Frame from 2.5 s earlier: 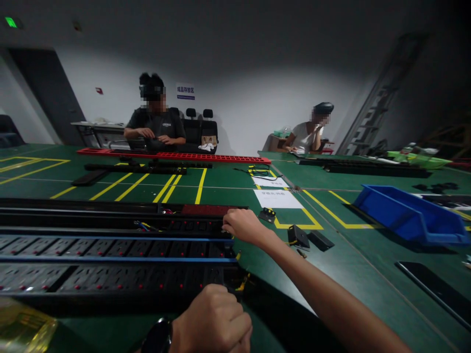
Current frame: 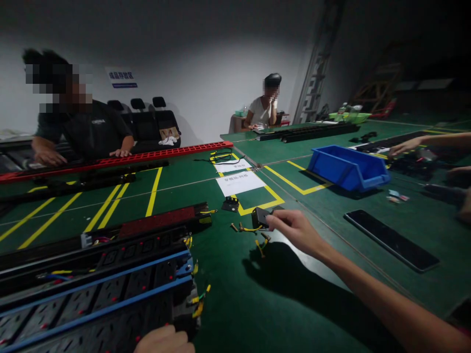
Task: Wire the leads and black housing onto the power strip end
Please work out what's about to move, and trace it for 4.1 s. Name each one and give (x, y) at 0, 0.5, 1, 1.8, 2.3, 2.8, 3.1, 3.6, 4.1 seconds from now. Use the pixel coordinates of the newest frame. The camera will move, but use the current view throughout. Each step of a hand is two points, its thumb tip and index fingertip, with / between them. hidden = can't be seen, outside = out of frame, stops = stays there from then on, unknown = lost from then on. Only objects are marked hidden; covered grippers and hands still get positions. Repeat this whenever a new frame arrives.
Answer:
short yellow wire lead: (260, 249) (255, 254) (253, 281) (235, 324) outside outside outside outside outside
right hand: (265, 217)/(273, 234) (262, 259)/(262, 266) (258, 264)/(248, 267) (237, 323)/(237, 326) outside (222, 312)/(228, 315) (233, 262)/(240, 271) (246, 242)/(251, 249) (243, 248)/(247, 255)

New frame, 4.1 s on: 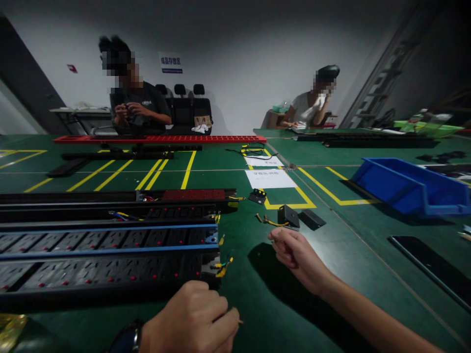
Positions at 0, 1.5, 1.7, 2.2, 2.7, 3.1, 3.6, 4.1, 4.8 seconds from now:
short yellow wire lead: (240, 322) (225, 262) (224, 262) (228, 264) (227, 264) (228, 262) (230, 264) stops
left hand: (234, 317)/(227, 331) (215, 256)/(218, 260) (214, 256)/(217, 260) (228, 272)/(230, 263) (221, 271)/(223, 266) stops
right hand: (269, 232)/(271, 240) (252, 286)/(227, 259) (251, 285)/(227, 258) (250, 284)/(227, 259) (253, 285)/(228, 260) (252, 284)/(229, 259) (252, 285)/(229, 259) (255, 276)/(241, 262) (315, 207)/(317, 215)

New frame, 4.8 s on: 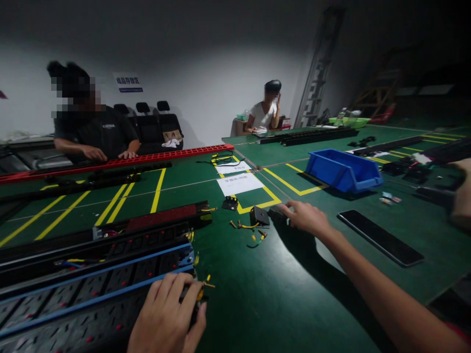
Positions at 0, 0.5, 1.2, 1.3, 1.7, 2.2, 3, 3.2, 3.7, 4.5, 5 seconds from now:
flat black end plate: (277, 212) (273, 210) (277, 209) (277, 209) (276, 212) (270, 214) (259, 218) (259, 218) (254, 220) (248, 270) (228, 297)
black box housing: (259, 217) (259, 217) (259, 217) (259, 217) (259, 217) (259, 215) (283, 208) (283, 209) (281, 212) (277, 216) (277, 216)
right hand: (281, 204)/(285, 211) (280, 207)/(279, 203) (281, 204)/(276, 202) (282, 203)/(278, 201) (282, 205)/(279, 206) (264, 220)/(255, 202) (279, 212)/(279, 202) (279, 213)/(278, 205) (262, 221)/(248, 215) (244, 266)/(231, 267) (246, 284)/(228, 276)

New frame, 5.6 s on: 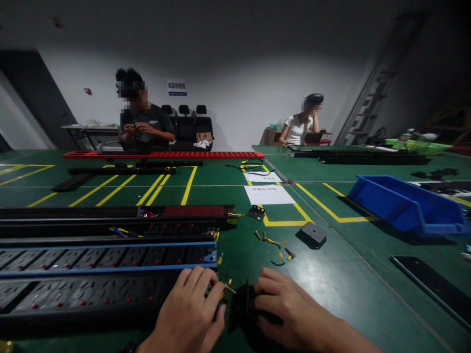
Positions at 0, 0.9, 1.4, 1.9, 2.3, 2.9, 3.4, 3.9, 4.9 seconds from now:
flat black end plate: (245, 303) (226, 298) stops
curved yellow-green wire lead: (283, 260) (283, 260) (283, 260) (283, 260) (283, 260) (283, 260) (283, 260) (283, 260) (259, 238)
left hand: (220, 301)/(225, 293) (221, 304)/(222, 292) (224, 296)/(219, 291) (224, 294)/(219, 291) (223, 294)/(219, 290) (227, 295)/(218, 289) (220, 295)/(218, 290) (210, 299)/(215, 304) (213, 301)/(217, 315)
right hand: (260, 314)/(259, 319) (238, 330)/(225, 308) (244, 322)/(232, 305) (243, 323)/(230, 304) (246, 320)/(231, 305) (242, 313)/(231, 297) (270, 259)/(262, 255) (279, 239)/(274, 239) (264, 234)/(260, 231)

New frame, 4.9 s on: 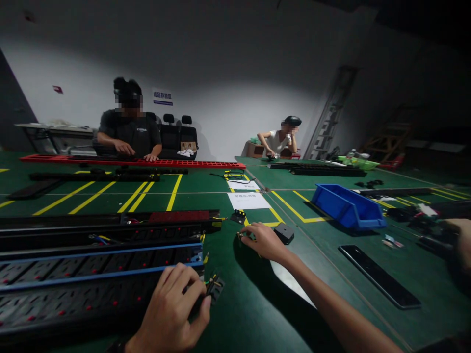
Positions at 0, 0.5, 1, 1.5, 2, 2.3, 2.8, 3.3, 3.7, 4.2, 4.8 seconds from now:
curved yellow-green wire lead: (241, 238) (262, 252) (255, 254) (259, 241) (261, 255) (264, 255) (254, 249) (228, 241) (220, 246) (215, 249) (218, 253)
left hand: (202, 290)/(205, 302) (202, 285)/(205, 295) (202, 285)/(206, 294) (202, 286)/(205, 296) (227, 283)/(233, 281) (239, 269)/(242, 267) (231, 253)/(232, 255) (208, 237)/(213, 240) (207, 249)/(202, 251) (204, 250)/(200, 253) (210, 248)/(204, 253)
right hand: (245, 234)/(242, 233) (274, 254)/(265, 251) (266, 257)/(259, 261) (256, 250)/(255, 253) (242, 267)/(246, 267) (246, 266)/(245, 265) (251, 267)/(237, 250) (248, 263)/(234, 245) (247, 262)/(237, 253) (245, 264)/(238, 259) (244, 268)/(237, 263)

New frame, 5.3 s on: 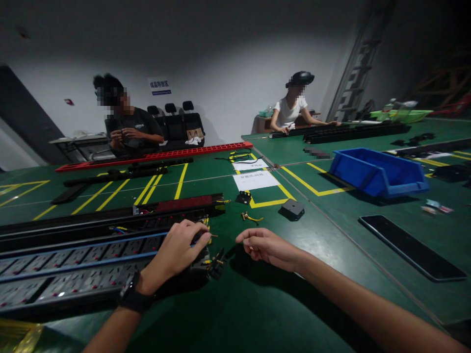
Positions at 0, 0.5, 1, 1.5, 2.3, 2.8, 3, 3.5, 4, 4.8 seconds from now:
left hand: (208, 234)/(209, 236) (212, 242)/(212, 234) (214, 245)/(213, 232) (212, 244)/(212, 239) (212, 244)/(210, 235) (212, 244)/(211, 235) stops

